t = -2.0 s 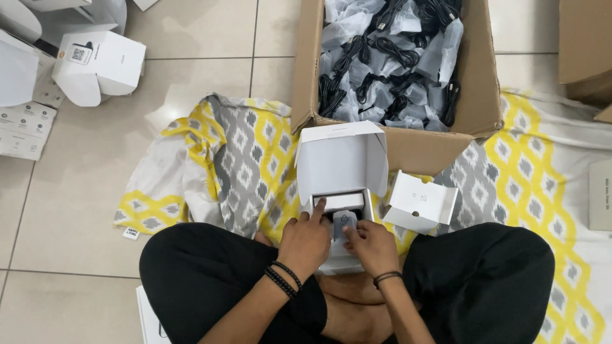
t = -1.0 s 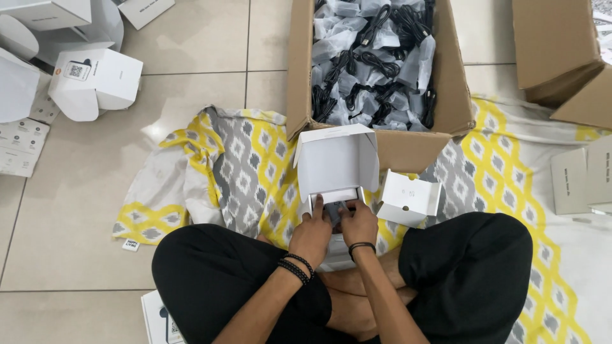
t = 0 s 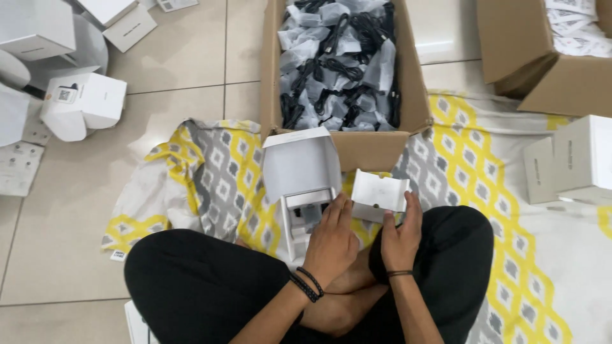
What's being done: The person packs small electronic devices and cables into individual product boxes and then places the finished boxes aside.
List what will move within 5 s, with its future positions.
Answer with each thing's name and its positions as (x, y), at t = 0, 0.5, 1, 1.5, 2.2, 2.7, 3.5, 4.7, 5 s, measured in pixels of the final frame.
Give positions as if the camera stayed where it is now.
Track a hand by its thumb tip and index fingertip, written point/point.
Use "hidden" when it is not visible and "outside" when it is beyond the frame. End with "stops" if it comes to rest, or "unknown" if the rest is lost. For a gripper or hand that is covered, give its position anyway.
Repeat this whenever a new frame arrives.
white product box: (308, 215) (308, 215) (308, 215) (308, 215) (306, 210) (302, 205) (313, 231) (300, 219) (301, 218)
white cardboard insert: (380, 197) (382, 218) (318, 227) (315, 227) (312, 219) (306, 215) hidden hidden hidden
left hand: (349, 232)/(343, 203) (363, 258)/(350, 222) (294, 259)/(287, 230) (295, 253)/(290, 230) (311, 226)/(315, 215) (253, 190)/(259, 178) (276, 219)/(288, 217) (261, 234)/(277, 221) (269, 236)/(281, 222)
right hand: (386, 213)/(400, 194) (407, 237)/(412, 217) (345, 237)/(348, 215) (340, 236)/(344, 215) (336, 247)/(342, 213) (352, 179)/(340, 167) (359, 212)/(343, 211) (359, 218)/(343, 202) (358, 215)/(342, 201)

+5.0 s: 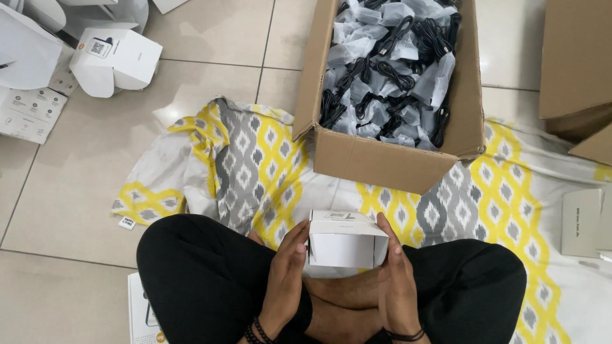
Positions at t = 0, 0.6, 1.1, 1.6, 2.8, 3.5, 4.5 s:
white product box: (347, 239) (346, 237) (358, 236) outside (600, 303) stops
white product box: (144, 310) (144, 310) (144, 310) (144, 310) (144, 310) (166, 296) (326, 225)
left hand: (300, 243)/(310, 228) (306, 238)/(309, 220) (334, 248)/(323, 220) outside/(587, 320) (285, 320)/(290, 293) (178, 312)/(144, 293) (332, 275)/(369, 221)
right hand: (399, 241)/(379, 220) (395, 239)/(377, 219) (378, 251)/(391, 223) outside (376, 283)/(386, 250) outside/(127, 331) (391, 222)/(371, 194)

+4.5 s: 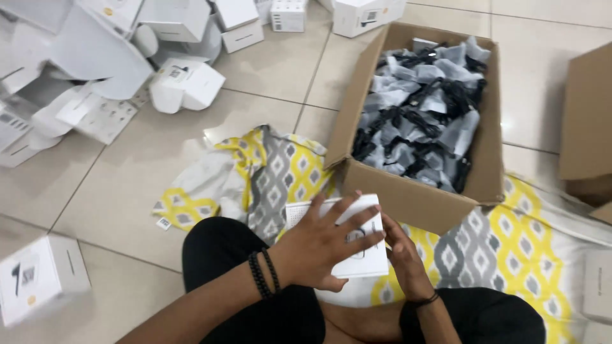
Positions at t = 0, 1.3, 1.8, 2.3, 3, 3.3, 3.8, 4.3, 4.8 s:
white product box: (339, 237) (371, 246) (358, 237) (366, 256) (340, 229) (346, 233) stops
white cardboard insert: hidden hidden hidden hidden (347, 245) (345, 245) (345, 250) (354, 245) (427, 249)
left hand: (340, 281)/(380, 231) (357, 268)/(394, 241) (365, 263)/(390, 237) (372, 267)/(400, 261) (296, 153)/(287, 147) (295, 149)/(266, 124) (330, 185)/(322, 154) (341, 194)/(338, 163) (386, 200)/(399, 176)
right hand: (401, 241)/(384, 216) (407, 259)/(401, 257) (374, 292)/(377, 263) (375, 279)/(378, 265) (347, 290)/(353, 254) (356, 253)/(339, 232) (354, 252)/(341, 233) (363, 261)/(356, 240) (444, 269)/(446, 239)

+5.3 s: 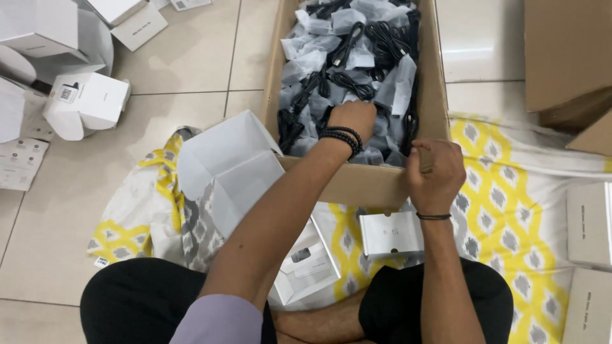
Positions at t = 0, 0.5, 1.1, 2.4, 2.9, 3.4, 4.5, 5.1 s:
white product box: (287, 239) (287, 239) (287, 239) (287, 239) (287, 239) (287, 239) (287, 239) (300, 225)
coiled black cable: (352, 88) (404, 121) (462, 133) (231, 244) (286, 231) (292, 239) (269, 232) (269, 232)
adapter in translucent bag: (398, 86) (398, 86) (396, 78) (298, 223) (330, 207) (320, 208) (304, 229) (310, 242)
left hand: (364, 122)/(365, 118) (392, 122)/(391, 115) (392, 89)/(381, 91) (276, 205)/(279, 208) (285, 256)/(286, 257) (290, 249)/(284, 246) (294, 213)/(295, 207) (288, 229)/(290, 221)
right hand: (416, 149)/(418, 142) (416, 140)/(436, 116) (437, 136)/(436, 136) (310, 248)/(310, 229) (333, 229)/(334, 213) (322, 228)/(324, 218) (309, 255)/(308, 229) (312, 243)/(318, 248)

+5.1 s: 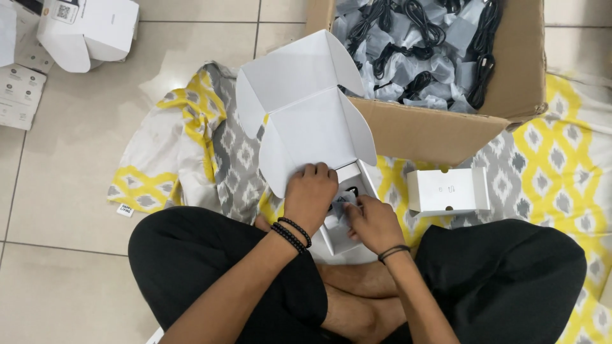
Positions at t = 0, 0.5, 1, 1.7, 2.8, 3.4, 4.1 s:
white product box: (335, 186) (333, 177) (329, 175) (325, 167) (325, 167) (328, 166) (333, 174)
white cardboard insert: (447, 191) (447, 191) (447, 191) (445, 195) (336, 192) (332, 182) (330, 180)
adapter in translucent bag: (344, 204) (340, 190) (340, 181) (338, 182) hidden hidden hidden
left hand: (321, 189)/(323, 181) (322, 188)/(322, 184) (330, 194)/(323, 176) (387, 213)/(383, 191) (320, 231)/(307, 199) (332, 201)/(333, 193) (267, 173)/(284, 156)
right hand: (346, 206)/(350, 211) (342, 185)/(342, 187) (350, 191)/(347, 181) (473, 205)/(482, 193) (366, 193)/(366, 173) (366, 208)/(368, 173) (423, 170)/(382, 144)

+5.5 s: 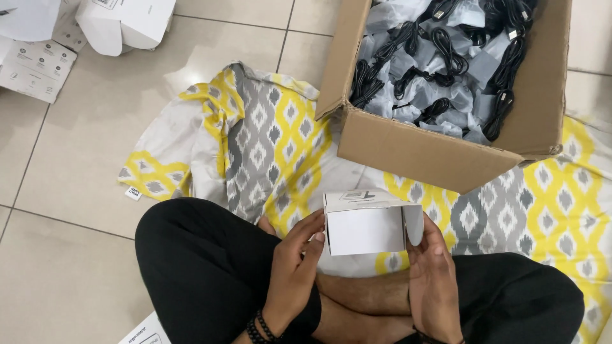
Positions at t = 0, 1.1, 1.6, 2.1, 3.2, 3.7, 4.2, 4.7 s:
white product box: (369, 224) (362, 217) (460, 236) outside hidden hidden hidden hidden
white product box: hidden hidden hidden hidden outside outside outside (323, 249)
left hand: (321, 236)/(326, 215) (329, 222)/(327, 206) (435, 276)/(415, 218) outside outside outside outside (283, 287)/(260, 201)
right hand: (438, 242)/(416, 214) (408, 232)/(403, 217) (475, 274)/(520, 233) outside outside outside outside (370, 254)/(384, 191)

